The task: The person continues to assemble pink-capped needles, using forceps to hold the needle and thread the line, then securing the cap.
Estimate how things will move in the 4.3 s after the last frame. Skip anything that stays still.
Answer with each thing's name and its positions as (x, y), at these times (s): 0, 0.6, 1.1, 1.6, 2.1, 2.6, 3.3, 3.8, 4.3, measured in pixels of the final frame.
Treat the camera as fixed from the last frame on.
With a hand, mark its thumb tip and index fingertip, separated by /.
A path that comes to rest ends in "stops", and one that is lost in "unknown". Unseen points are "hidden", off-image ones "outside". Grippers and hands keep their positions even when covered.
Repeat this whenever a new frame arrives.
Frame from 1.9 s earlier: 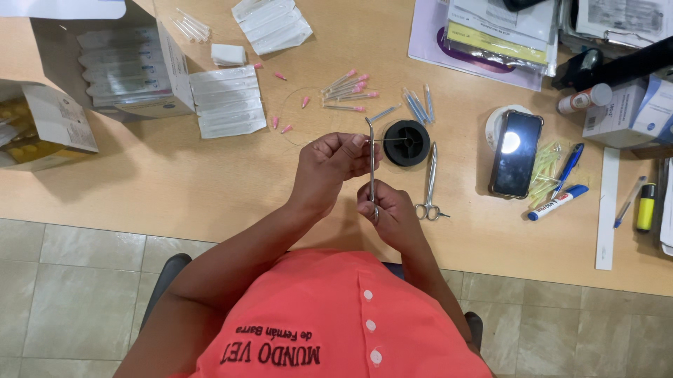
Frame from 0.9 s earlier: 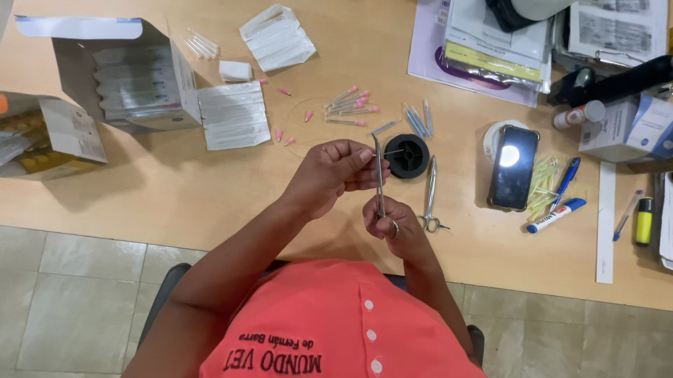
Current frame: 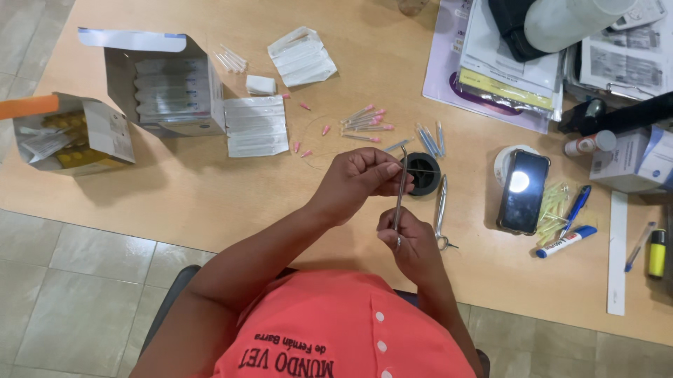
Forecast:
curved steel forceps: (401, 193) (396, 193) (390, 245) (379, 227) stops
thin metal needle: (417, 170) (407, 181) (393, 162) (403, 183) (466, 192) hidden hidden hidden hidden
pink needle hub: hidden (393, 166) (379, 153) (388, 171) (391, 196) hidden hidden hidden (336, 137)
thin nylon thread: (309, 125) (309, 128) (310, 129) (310, 129) (309, 133) hidden hidden (427, 213) hidden
left hand: (394, 165)/(401, 166) (390, 164)/(398, 165) (374, 153)/(384, 154) (384, 170)/(394, 173) (386, 193)/(391, 196) (312, 86)/(316, 89) (378, 158)/(382, 157) (350, 151)/(353, 147) (382, 181)/(379, 184)
right hand: (376, 227)/(378, 229) (371, 224)/(393, 221) (397, 271)/(405, 245) (396, 212)/(410, 198) (447, 191)/(439, 193) (490, 230)/(494, 233) (380, 178)/(381, 176) (494, 190)/(498, 195) (385, 178)/(392, 180)

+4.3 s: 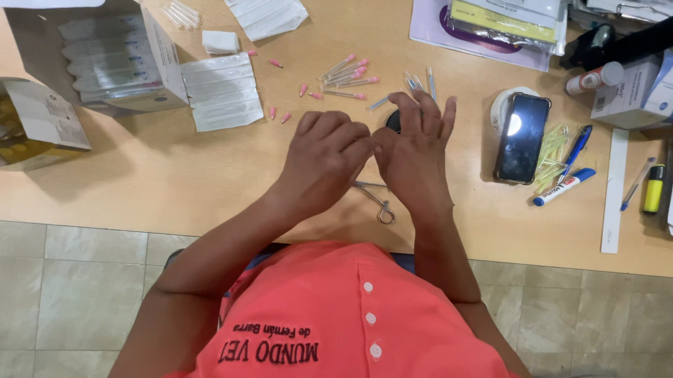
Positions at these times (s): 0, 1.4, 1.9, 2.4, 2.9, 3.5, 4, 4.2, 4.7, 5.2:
thin metal needle: hidden (378, 162) (375, 156) stops
left hand: (371, 144)/(368, 147) (373, 171)/(375, 166) (371, 172)/(374, 164) (367, 173)/(372, 163) (364, 167)/(370, 155) (367, 165)/(372, 154) (368, 167)/(373, 156) (368, 168)/(375, 158) stops
right hand: (374, 139)/(382, 141) (383, 147)/(382, 143) (382, 147)/(381, 143) (379, 140)/(379, 142) (378, 134)/(378, 134) (384, 134)/(381, 133) (383, 136)/(381, 137) (384, 132)/(384, 136) (387, 132)/(382, 129) (380, 138)/(382, 140)

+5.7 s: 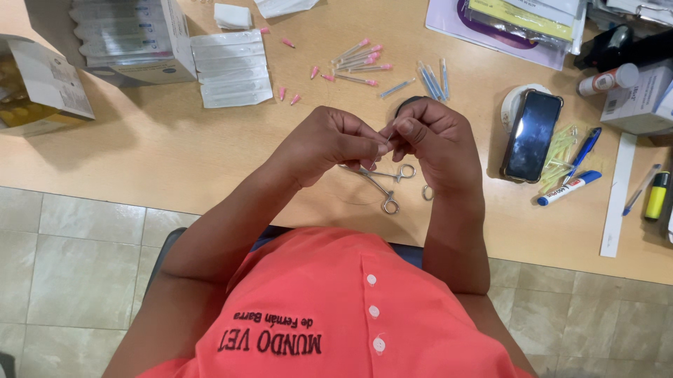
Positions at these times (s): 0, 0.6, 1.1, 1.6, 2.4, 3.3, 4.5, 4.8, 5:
thin metal needle: (390, 140) (391, 143) (391, 145) (389, 147) (383, 153) (376, 164) (379, 168) stops
left hand: (377, 156)/(385, 145) (377, 160)/(386, 149) (381, 161)/(387, 150) (377, 163)/(384, 151) (374, 165)/(380, 157) (371, 180)/(370, 177) (372, 185)/(376, 177) stops
right hand: (399, 120)/(398, 124) (398, 124)/(397, 130) (401, 126)/(398, 132) (398, 129)/(395, 132) (391, 136)/(388, 139) (381, 146)/(377, 146) (385, 149)/(383, 150) stops

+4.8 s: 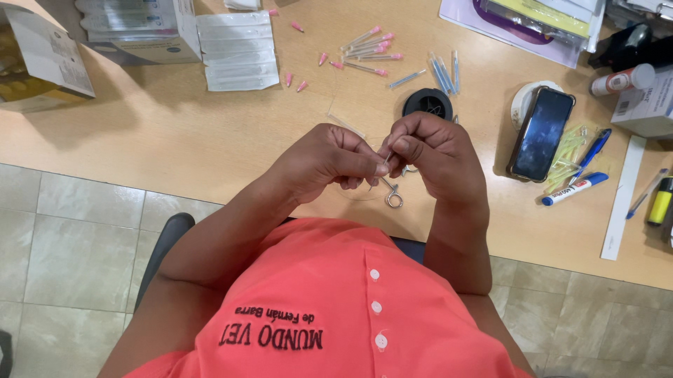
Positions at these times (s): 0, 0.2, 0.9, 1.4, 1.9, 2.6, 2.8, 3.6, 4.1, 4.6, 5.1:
curved steel forceps: (387, 186) (387, 186) (387, 186) (387, 186) (387, 186) (387, 186) (387, 186) (387, 186) (381, 173) (430, 142) (410, 122)
thin metal needle: (387, 160) (387, 160) (386, 157) (385, 157) (385, 157) (385, 157) (385, 157) hidden hidden hidden (404, 132)
thin nylon thread: (360, 198) (360, 199) (359, 198) (359, 196) (359, 197) (359, 195) (359, 195) (385, 195) (401, 195) (415, 153) (429, 113)
right hand: (394, 140)/(392, 142) (395, 141)/(392, 142) (393, 142)/(392, 138) (393, 142)/(391, 137) (395, 142)/(391, 136) (398, 133)/(396, 133) (399, 131)/(396, 130) (408, 201)/(417, 167) (400, 203)/(398, 183) (425, 207)/(389, 189) (440, 181)/(381, 184)

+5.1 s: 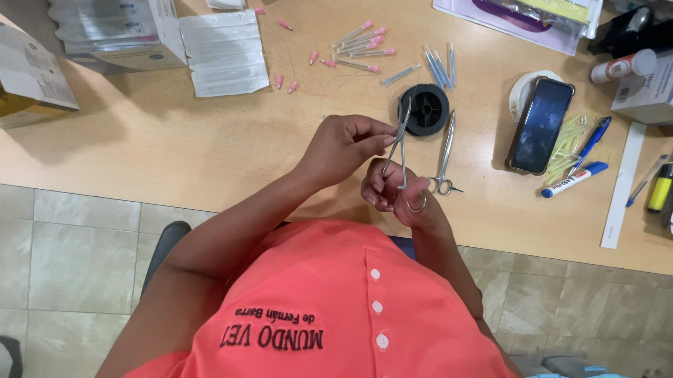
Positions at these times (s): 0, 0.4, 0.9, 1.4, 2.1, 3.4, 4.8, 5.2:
curved steel forceps: (399, 152) (395, 156) (397, 157) (403, 156) (405, 163) (408, 162) (398, 177) (399, 180)
thin metal needle: (397, 133) (394, 133) (390, 128) (391, 131) (389, 136) (392, 134) (383, 144) (381, 145)
thin nylon thread: (423, 113) (420, 113) (419, 108) (426, 110) (427, 118) (423, 128) hidden hidden
left hand: (389, 139)/(394, 132) (384, 140)/(391, 131) (380, 139)/(388, 128) (378, 140)/(387, 129) (379, 142)/(387, 133) (377, 149)/(389, 137) (374, 150)/(384, 141) (373, 153)/(381, 145)
right hand: (436, 184)/(376, 186) (432, 187)/(378, 194) (420, 181)/(390, 204) (410, 186)/(384, 202) (435, 187)/(373, 201) (441, 174)/(392, 207) (375, 207)/(390, 213) (377, 216)/(392, 217)

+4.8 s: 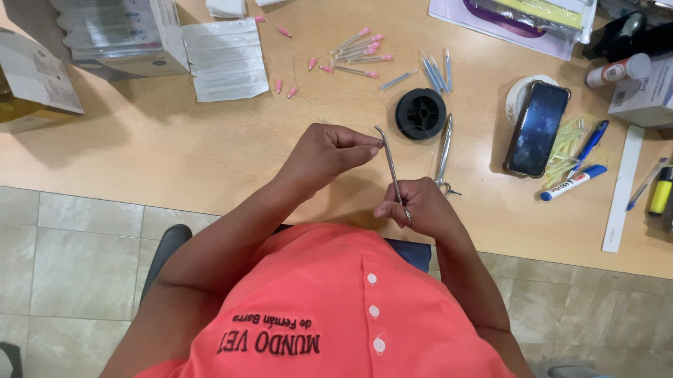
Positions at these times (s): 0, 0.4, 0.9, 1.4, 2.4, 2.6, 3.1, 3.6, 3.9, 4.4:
curved steel forceps: (393, 174) (394, 176) (391, 177) (390, 176) (385, 175) (390, 179) (466, 204) (399, 156) (383, 155) (386, 158)
thin nylon thread: hidden hidden hidden hidden hidden (383, 137) (372, 130) (396, 121) (410, 114) (413, 115)
left hand: (371, 151)/(381, 141) (370, 154)/(379, 146) (372, 153)/(379, 146) (372, 152)/(380, 146) (370, 155)/(372, 149) (370, 148)/(374, 142) (357, 113)/(355, 105) (377, 135)/(375, 121) (378, 142)/(378, 127) (378, 147)/(381, 130)
right hand: (373, 208)/(388, 214) (376, 217)/(391, 218) (374, 214)/(390, 219) (371, 216)/(385, 217) (366, 209)/(384, 213) (371, 222)/(381, 206) (448, 258)/(434, 230) (411, 195)/(374, 199) (414, 189)/(363, 197) (418, 193)/(368, 201)

